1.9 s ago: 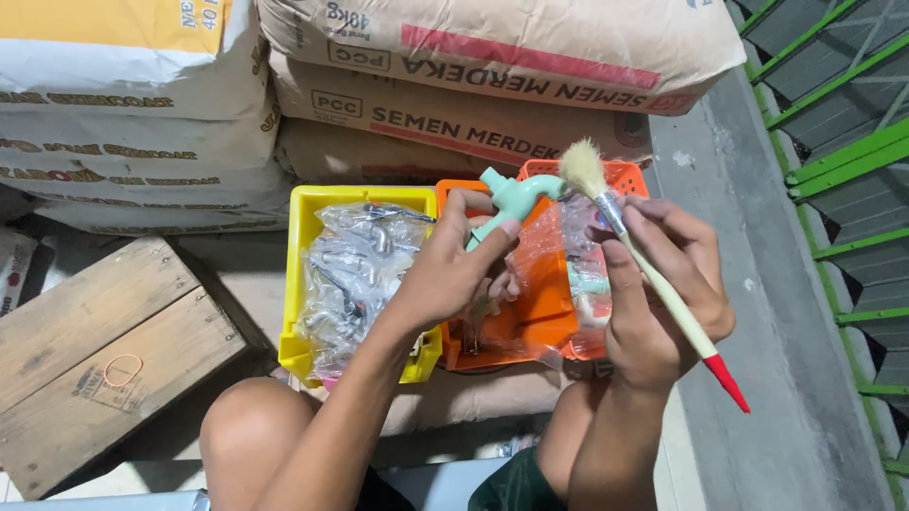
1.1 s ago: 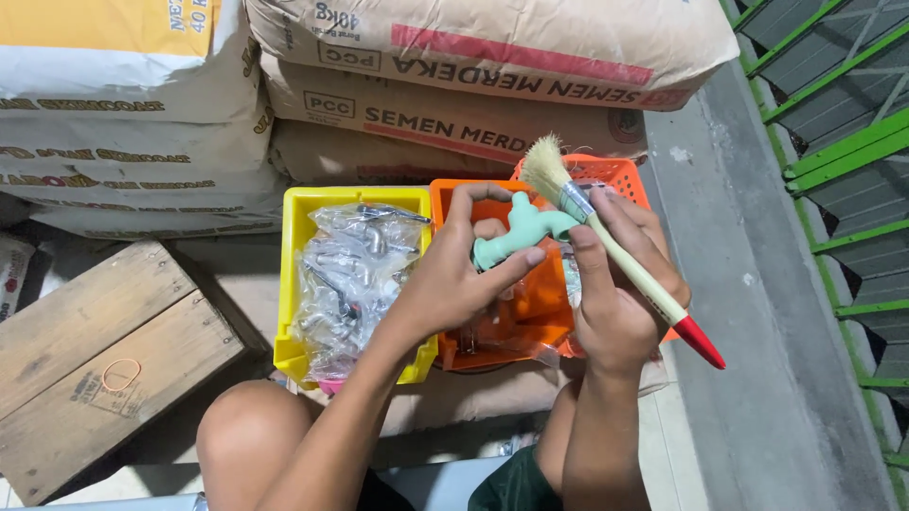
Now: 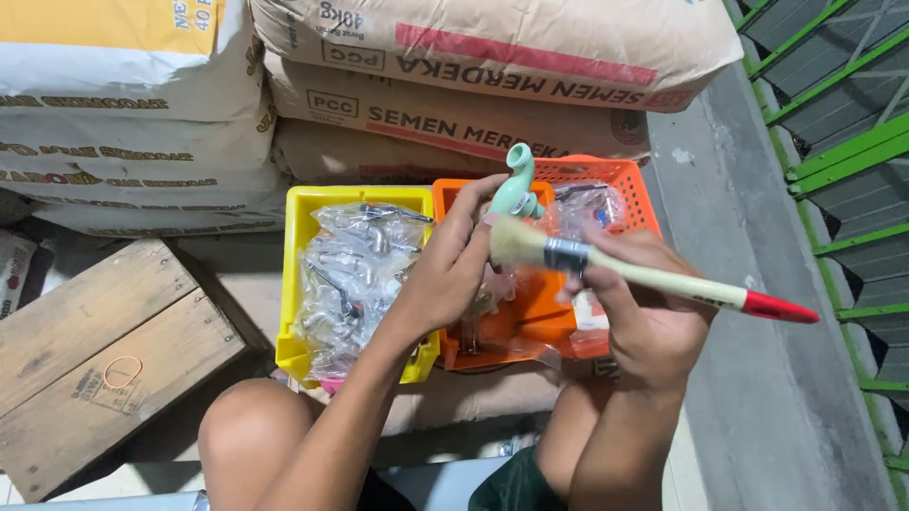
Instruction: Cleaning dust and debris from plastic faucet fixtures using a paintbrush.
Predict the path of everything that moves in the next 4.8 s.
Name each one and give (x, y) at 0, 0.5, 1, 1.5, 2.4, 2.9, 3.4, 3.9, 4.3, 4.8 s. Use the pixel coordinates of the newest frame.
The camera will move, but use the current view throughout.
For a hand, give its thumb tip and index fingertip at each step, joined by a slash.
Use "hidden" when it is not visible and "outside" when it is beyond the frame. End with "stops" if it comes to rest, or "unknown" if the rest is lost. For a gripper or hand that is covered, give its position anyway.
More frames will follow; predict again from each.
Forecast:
mint green plastic faucet: (511, 196) (510, 210) (503, 217) (491, 222) (517, 212) (489, 218) (492, 222) (493, 209) (485, 237) (484, 235)
paintbrush with cream, red-tipped handle: (642, 277) (658, 262) (685, 276) (664, 279) (656, 270) (662, 260) (653, 252) (647, 250) (641, 267) (632, 286)
left hand: (484, 230)/(508, 179) (516, 232)/(505, 205) (479, 196)/(512, 226) (471, 192)/(509, 198) (505, 238)/(502, 199) (507, 232)/(510, 209) (502, 245)/(491, 218) (489, 213)/(503, 197) (477, 204)/(496, 252) (477, 202)/(513, 230)
right hand: (589, 272)/(596, 237) (616, 246)/(620, 212) (657, 270)/(648, 235) (631, 273)/(622, 240) (615, 246)/(615, 210) (635, 251)/(626, 212) (624, 242)/(618, 211) (612, 237)/(610, 203) (602, 262)/(599, 225) (581, 269)/(569, 246)

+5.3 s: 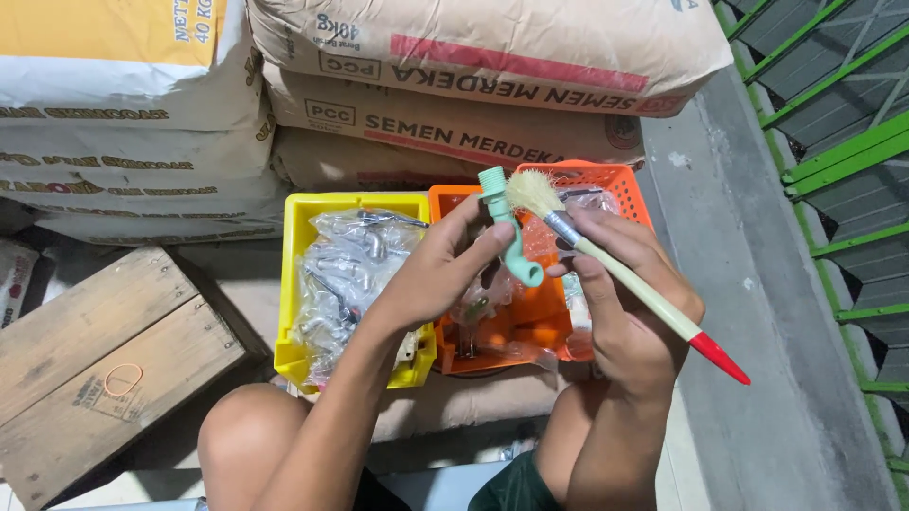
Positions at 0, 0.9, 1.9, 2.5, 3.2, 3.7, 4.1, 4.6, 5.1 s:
mint green plastic faucet: (506, 230) (483, 238) (480, 220) (465, 218) (483, 234) (474, 232) (469, 224) (478, 205) (494, 216)
paintbrush with cream, red-tipped handle: (618, 273) (667, 267) (636, 272) (641, 252) (617, 256) (618, 257) (610, 252) (619, 261) (604, 263)
left hand: (503, 234)/(522, 205) (496, 266)/(500, 245) (481, 241)/(478, 194) (445, 204)/(470, 216) (464, 206)/(486, 232) (460, 197)/(479, 222) (452, 200)/(473, 225) (473, 235)/(492, 203) (487, 245)/(498, 186)
right hand: (575, 257)/(578, 224) (611, 262)/(614, 226) (584, 250)/(590, 217) (593, 247)/(588, 214) (571, 249)/(568, 218) (579, 249)/(576, 218) (587, 252)/(581, 219) (586, 255)/(591, 222) (568, 249)/(570, 219)

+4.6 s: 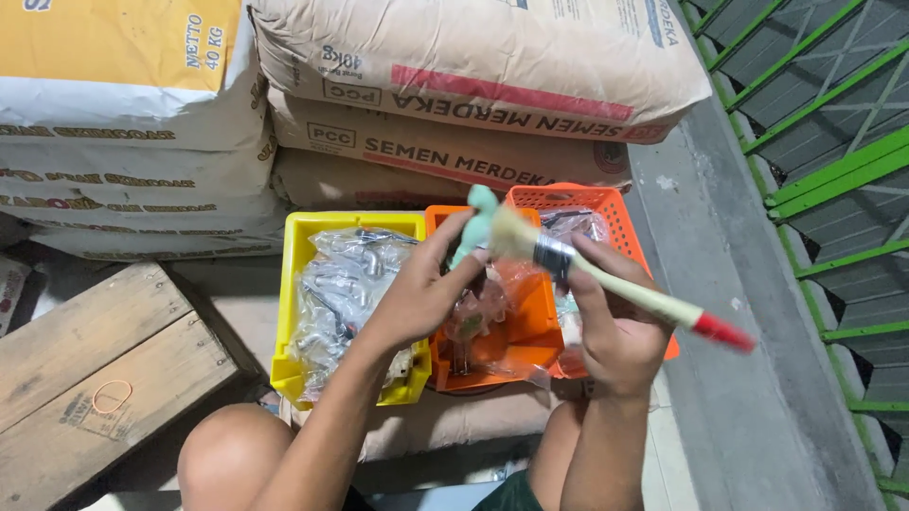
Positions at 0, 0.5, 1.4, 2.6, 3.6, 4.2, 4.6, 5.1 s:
mint green plastic faucet: (476, 227) (491, 239) (501, 266) (508, 281) (538, 239) (526, 255) (517, 257) (527, 253)
paintbrush with cream, red-tipped handle: (611, 282) (597, 285) (626, 257) (549, 237) (451, 223) (345, 182) (371, 191) (354, 184)
left hand: (471, 256)/(489, 226) (485, 266)/(495, 209) (488, 289)/(497, 254) (505, 291)/(511, 260) (458, 230)/(480, 180) (359, 180)/(348, 172) (382, 189)/(365, 183) (369, 178)/(354, 175)
right hand: (579, 277)/(584, 245) (562, 272)/(564, 243) (593, 250)/(570, 223) (550, 262)/(525, 218) (531, 259)/(538, 218) (533, 273)/(523, 245) (520, 273)/(513, 243) (530, 277)/(527, 241)

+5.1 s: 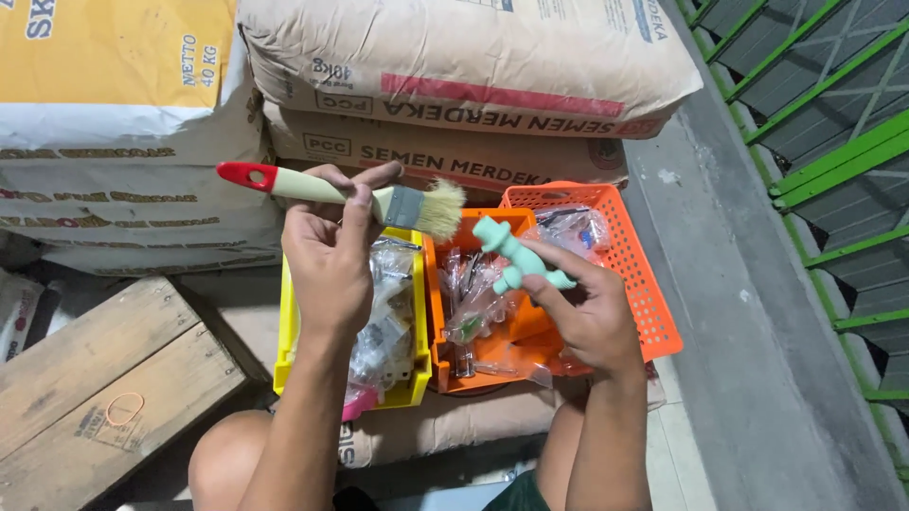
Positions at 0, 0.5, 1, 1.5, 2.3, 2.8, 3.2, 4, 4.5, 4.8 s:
mint green plastic faucet: (520, 257) (517, 258) (514, 259) (515, 255) (501, 254) (548, 239) (531, 243) (525, 250) (549, 249) (549, 250)
paintbrush with cream, red-tipped handle: (345, 196) (410, 226) (383, 207) (387, 211) (373, 205) (345, 194) (353, 200) (382, 210) (351, 193) (336, 191)
left hand: (359, 190)/(345, 187) (430, 222)/(423, 212) (386, 196)/(372, 187) (389, 202)/(374, 190) (378, 193)/(361, 186) (353, 183)/(336, 179) (357, 192)/(346, 188) (397, 202)/(385, 194) (365, 187)/(355, 186) (344, 183)/(332, 185)
right hand: (524, 281)/(520, 244) (494, 285)/(497, 263) (515, 275)/(521, 243) (520, 269)/(526, 241) (511, 265)/(511, 241) (568, 249)/(564, 228) (552, 250)/(547, 237) (537, 253)/(537, 246) (576, 254)/(564, 244) (576, 255)/(563, 237)

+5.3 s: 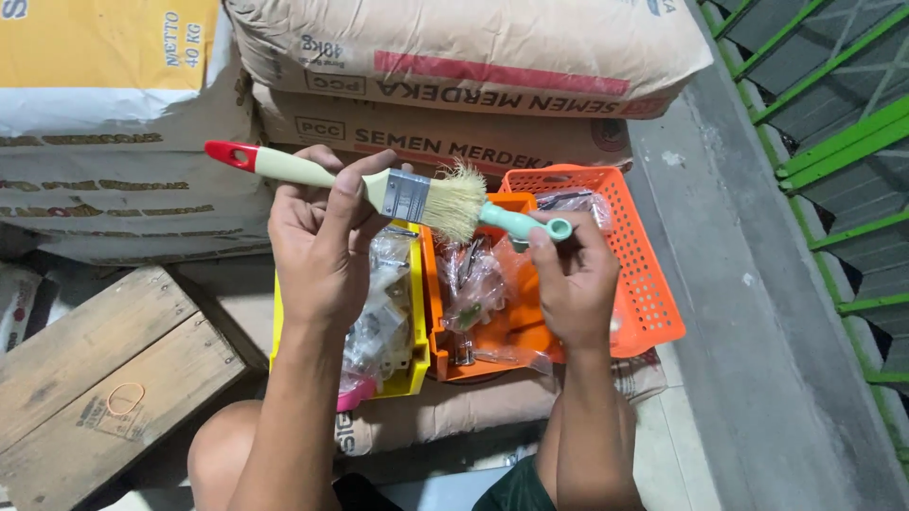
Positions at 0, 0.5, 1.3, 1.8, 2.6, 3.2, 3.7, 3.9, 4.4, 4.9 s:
mint green plastic faucet: (518, 224) (524, 219) (543, 223) (518, 231) (509, 234) (505, 233) (514, 253) (505, 235) (548, 215) (519, 219)
paintbrush with cream, red-tipped handle: (349, 182) (346, 180) (380, 192) (377, 192) (374, 190) (342, 182) (389, 198) (322, 176) (350, 183) (396, 199)
left hand: (341, 177)/(330, 172) (342, 170)/(329, 167) (388, 183)/(377, 175) (381, 181)/(373, 171) (390, 179)/(372, 173) (346, 170)/(331, 161) (405, 190)/(390, 181) (343, 168)/(327, 166) (350, 171)/(333, 165) (382, 187)/(376, 179)
right hand: (535, 232)/(531, 221) (545, 224)/(540, 216) (564, 227)/(555, 220) (520, 242)/(533, 226) (515, 244)/(526, 229) (516, 247)/(528, 233) (504, 255)/(512, 238) (518, 251)/(530, 234) (579, 228)/(566, 232) (530, 239)/(546, 226)

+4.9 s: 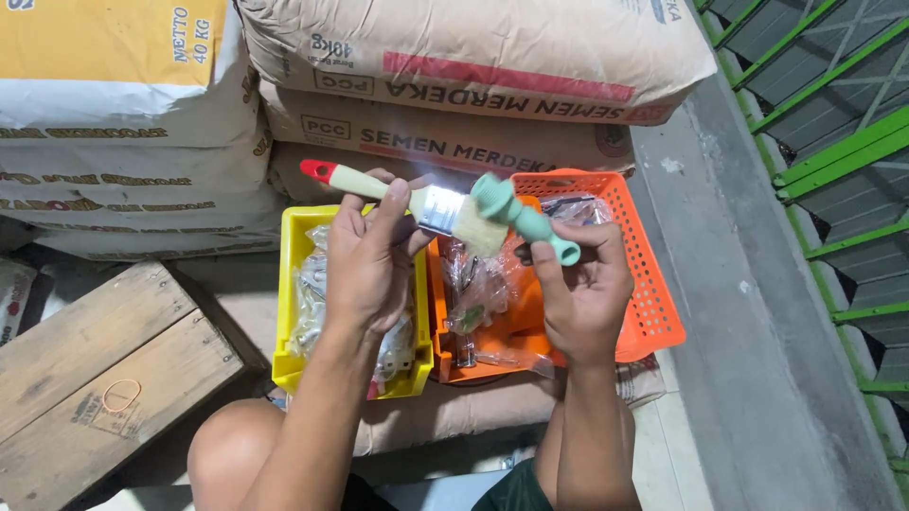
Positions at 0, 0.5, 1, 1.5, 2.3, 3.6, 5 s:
mint green plastic faucet: (528, 221) (524, 221) (524, 237) (505, 229) (507, 232) (447, 211) (459, 228)
paintbrush with cream, red-tipped handle: (406, 199) (377, 191) (391, 191) (368, 187) (385, 184) (470, 218) (597, 254)
left hand: (393, 187)/(386, 178) (367, 177)/(356, 172) (380, 179)/(371, 172) (353, 179)/(343, 171) (375, 172)/(364, 166) (478, 220)/(496, 193) (465, 220)/(505, 212)
right hand: (538, 241)/(555, 229) (537, 248)/(547, 240) (528, 258)/(541, 245) (522, 258)/(526, 240) (520, 257)/(529, 239) (470, 271)/(477, 225) (563, 247)/(550, 222)

